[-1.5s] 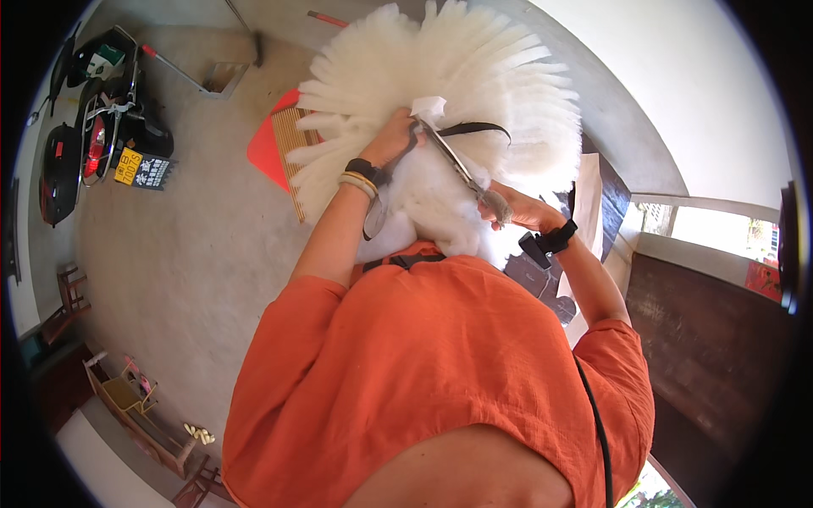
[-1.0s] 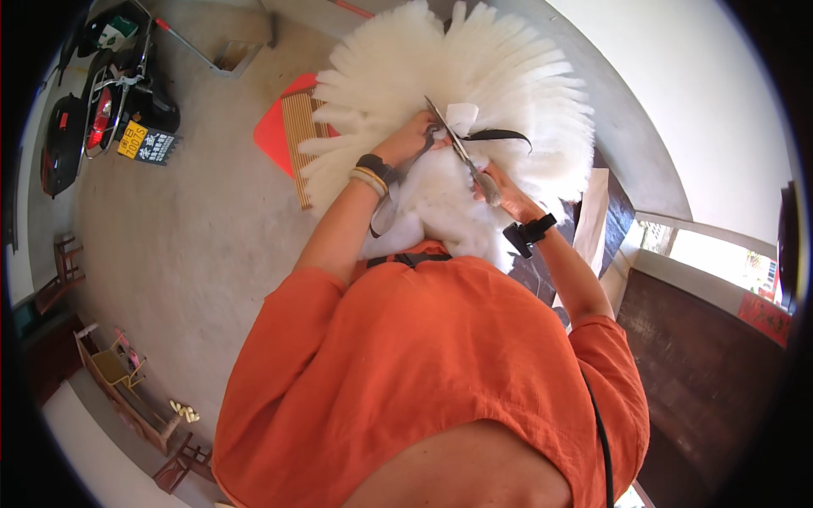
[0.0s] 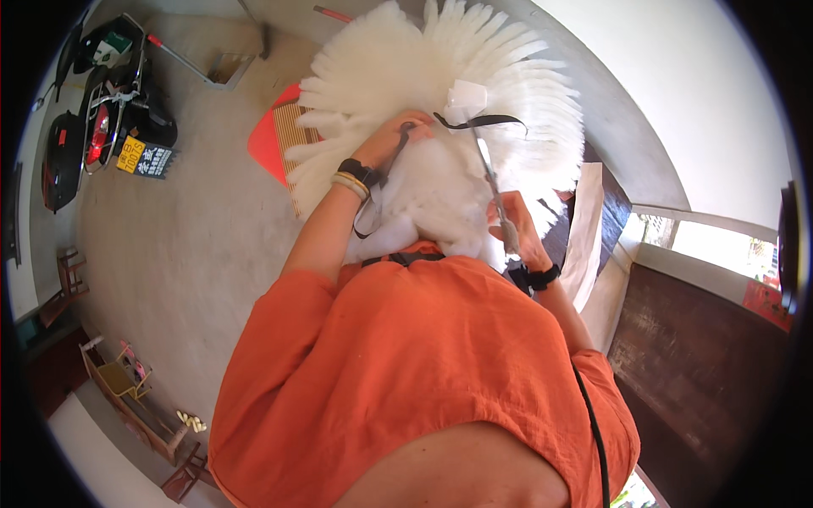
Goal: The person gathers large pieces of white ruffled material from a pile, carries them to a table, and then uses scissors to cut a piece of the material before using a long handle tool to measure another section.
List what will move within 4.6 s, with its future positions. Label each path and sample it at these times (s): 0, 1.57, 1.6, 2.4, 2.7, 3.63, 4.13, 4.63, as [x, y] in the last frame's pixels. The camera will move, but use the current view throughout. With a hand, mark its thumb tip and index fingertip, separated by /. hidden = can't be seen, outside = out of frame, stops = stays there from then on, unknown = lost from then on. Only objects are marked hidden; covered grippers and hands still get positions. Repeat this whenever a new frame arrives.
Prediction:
large metal scissors: [495, 193] [524, 270] stops
black ribbon tie: [483, 121] [483, 121] [483, 121] [516, 94] [471, 103] [340, 142] [445, 151] [525, 192]
left hand: [426, 125]/[430, 127] [414, 115]/[426, 116] [415, 115]/[426, 116] [417, 130]/[424, 133] [417, 140]/[428, 148] [333, 50]/[385, 51] [237, 96]/[262, 75] [494, 195]/[501, 164]
right hand: [489, 226]/[495, 203] [531, 154]/[545, 136] [514, 136]/[534, 112] [516, 70]/[515, 78] [451, 115]/[460, 87] [358, 196]/[358, 162] [545, 137]/[532, 148] [516, 180]/[501, 175]

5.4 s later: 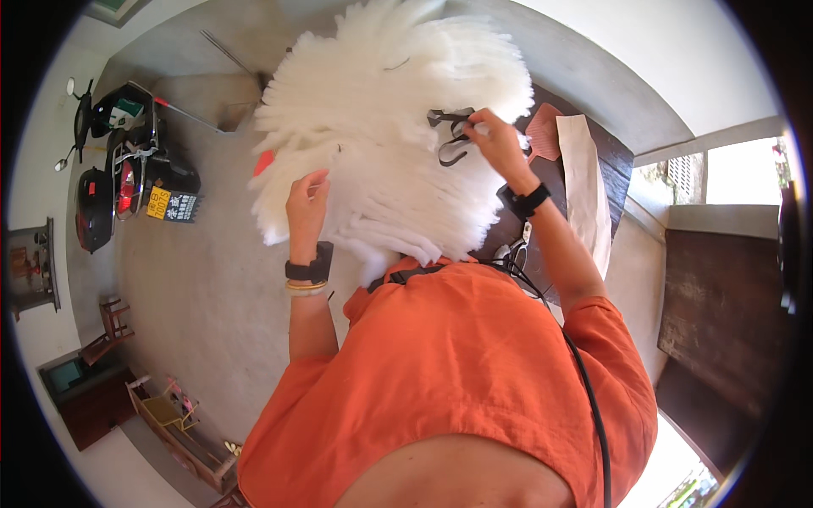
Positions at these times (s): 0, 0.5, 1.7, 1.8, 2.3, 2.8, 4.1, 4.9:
black ribbon tie: [452, 131] [582, 151] [615, 164] [608, 154] [613, 162] stops
fringed white batting stack: [387, 137] [387, 137] [387, 137] [387, 137] [387, 137] [375, 140] [299, 132] [291, 122]
crumpled white paper: hidden hidden hidden hidden hidden hidden [300, 99] [322, 129]
left hand: [325, 181]/[323, 170] [315, 187]/[313, 179] [293, 206]/[287, 196] [296, 209]/[291, 203] [321, 198]/[299, 188] [353, 175]/[338, 165] [339, 173]/[341, 172] [284, 144]/[272, 116]
right hand: [469, 127]/[474, 118] [606, 128]/[609, 116] [620, 168]/[630, 157] [610, 158]/[621, 146] [415, 68]/[407, 54] [412, 80]/[439, 86] [307, 164]/[305, 162] [345, 191]/[352, 179]

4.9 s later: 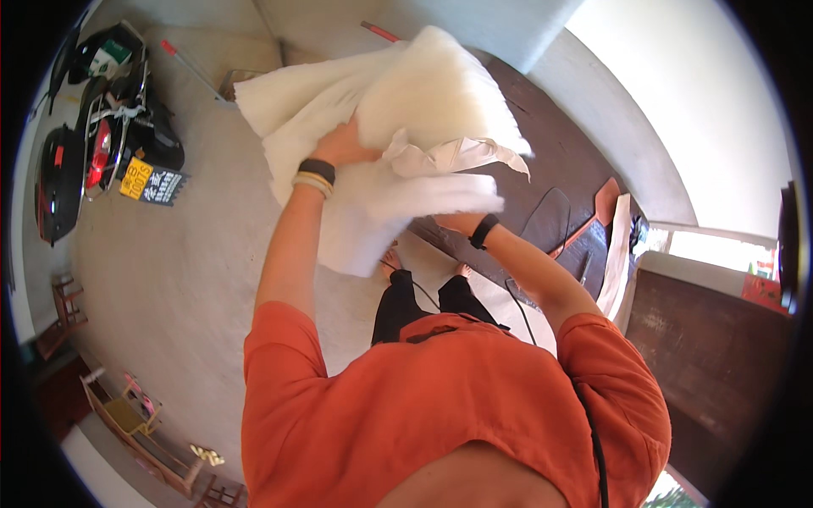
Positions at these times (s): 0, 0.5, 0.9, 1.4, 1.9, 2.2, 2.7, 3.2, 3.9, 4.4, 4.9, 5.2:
fringed white batting stack: [387, 121] [388, 122] [366, 157] [468, 172] [554, 173] [559, 170] [528, 147] [496, 112] [508, 119] [535, 133] [544, 147] [532, 136]
folded white batting piece: hidden hidden hidden hidden hidden hidden hidden hidden [497, 129] [549, 139] [552, 150] [540, 137]
crumpled white paper: [451, 155] [415, 147] [386, 79] [548, 102] [563, 247] [551, 287] [558, 288] [554, 290] [631, 239] stops
left hand: [379, 147]/[362, 104] [363, 161]/[363, 154] [319, 137]/[323, 138] [448, 104]/[450, 105] [529, 158]/[522, 124] [538, 235]/[563, 191] [478, 145]/[501, 102] [443, 74]/[438, 63] [442, 89]/[439, 78] [451, 96]/[454, 83] [486, 133]/[490, 89] [456, 130]/[458, 94]
right hand: [430, 218]/[433, 204] [453, 203]/[458, 175] [502, 211]/[495, 199] [510, 282]/[490, 287] [513, 257]/[503, 242] [524, 245]/[514, 228] [563, 268]/[580, 248] [566, 266]/[567, 257] [580, 203]/[579, 198] [640, 138]/[638, 130] [606, 173]/[611, 183] [581, 156]/[578, 153]

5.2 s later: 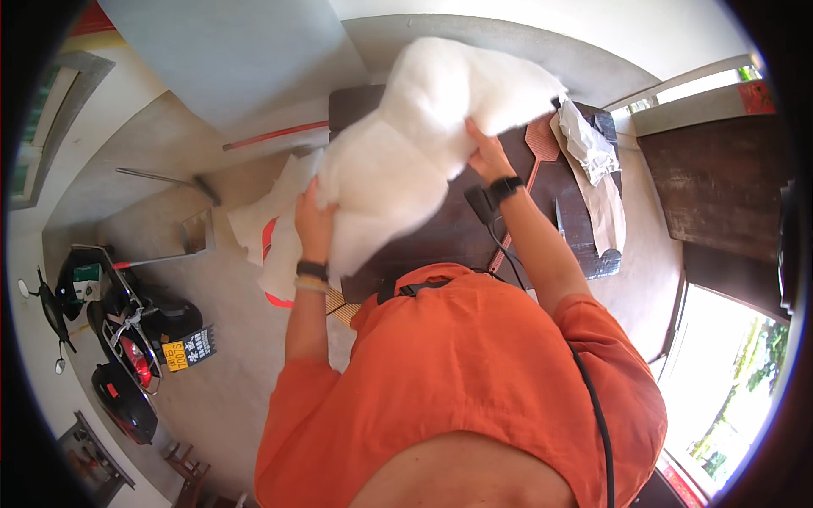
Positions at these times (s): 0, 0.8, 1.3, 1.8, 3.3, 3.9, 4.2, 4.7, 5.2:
fringed white batting stack: [413, 133] [386, 140] [442, 183] [385, 149] stops
folded white batting piece: [413, 140] [392, 170] [466, 218] [462, 231] [445, 230] [443, 227] [439, 227] [434, 227] [467, 238]
long pink fly swatter: [531, 178] [531, 178] [531, 178] [531, 178] [531, 178] [531, 178] [504, 238] [549, 182] [562, 172]
left hand: [338, 203]/[313, 174] [277, 222]/[266, 203] [298, 333]/[269, 314] [395, 299]/[375, 291] [351, 277]/[337, 271] [346, 279]/[332, 275] [357, 282]/[343, 273] [361, 280]/[350, 269] [385, 253]/[375, 240]
right hand: [467, 118]/[468, 110] [490, 68]/[475, 53] [579, 174]/[555, 157] [507, 206]/[495, 191] [504, 204]/[502, 206] [502, 207]/[502, 204] [491, 235]/[500, 217] [528, 218]/[531, 208] [494, 211]/[484, 191]

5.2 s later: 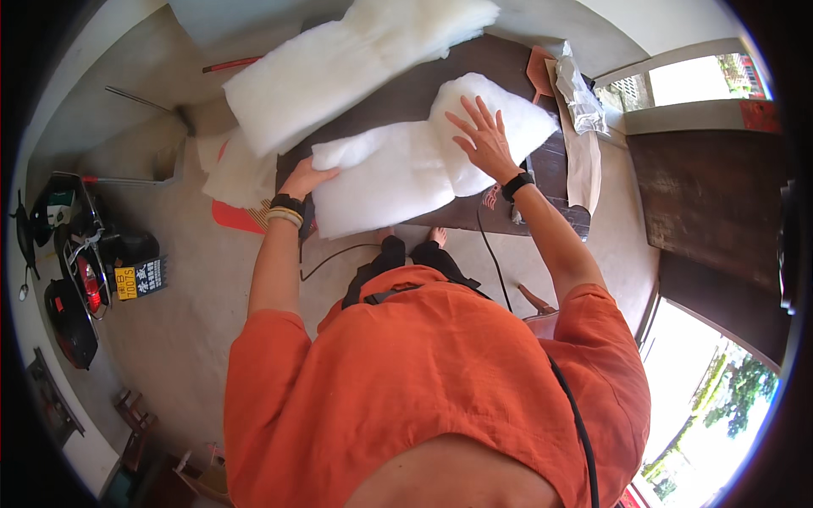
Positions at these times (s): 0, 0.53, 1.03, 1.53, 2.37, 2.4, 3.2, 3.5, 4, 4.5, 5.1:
folded white batting piece: [426, 159] [395, 180] [460, 150] [475, 176] stops
long brown paper pattern: [582, 152] [582, 152] [582, 152] [564, 150] [626, 154] [628, 150] [487, 145] [466, 152] [428, 152] stops
left hand: [337, 167]/[331, 157] [339, 211]/[313, 183] [322, 199]/[292, 193] [398, 190]/[378, 162] [417, 165]/[407, 144] [417, 163]/[406, 144] [399, 148]/[409, 113] [346, 183]/[364, 165] [346, 222]/[345, 224] [351, 230]/[351, 230] [345, 227]/[347, 230]
right hand: [458, 136]/[450, 111] [450, 149]/[442, 119] [457, 137]/[452, 111] [578, 159]/[600, 151] [650, 147]/[652, 141] [653, 149]/[656, 144] [548, 171]/[535, 167] [506, 155]/[491, 149] [497, 154]/[477, 148] [505, 149]/[487, 140] [525, 143]/[500, 130]

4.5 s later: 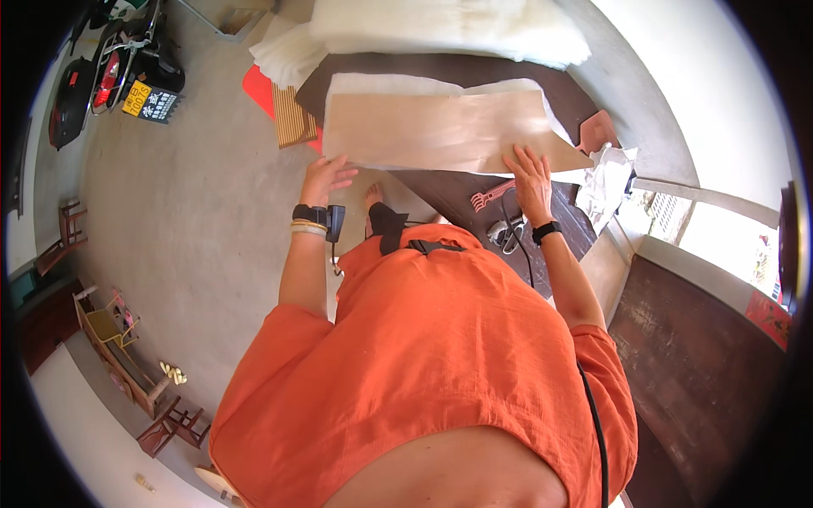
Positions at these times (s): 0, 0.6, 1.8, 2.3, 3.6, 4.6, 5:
long brown paper pattern: [445, 130] [447, 131] [450, 129] [450, 117] [440, 120] [458, 118] [453, 123]
left hand: [343, 152]/[343, 154] [340, 148]/[341, 153] [334, 136]/[332, 144] [337, 120]/[333, 130] [336, 110]/[327, 107] [491, 157]/[506, 119] [437, 140]/[439, 108]
right hand: [520, 172]/[508, 154] [541, 179]/[525, 153] [565, 150]/[567, 149] [566, 136]/[570, 136] [557, 139]/[561, 140] [532, 148]/[539, 124] [497, 142]/[505, 118]

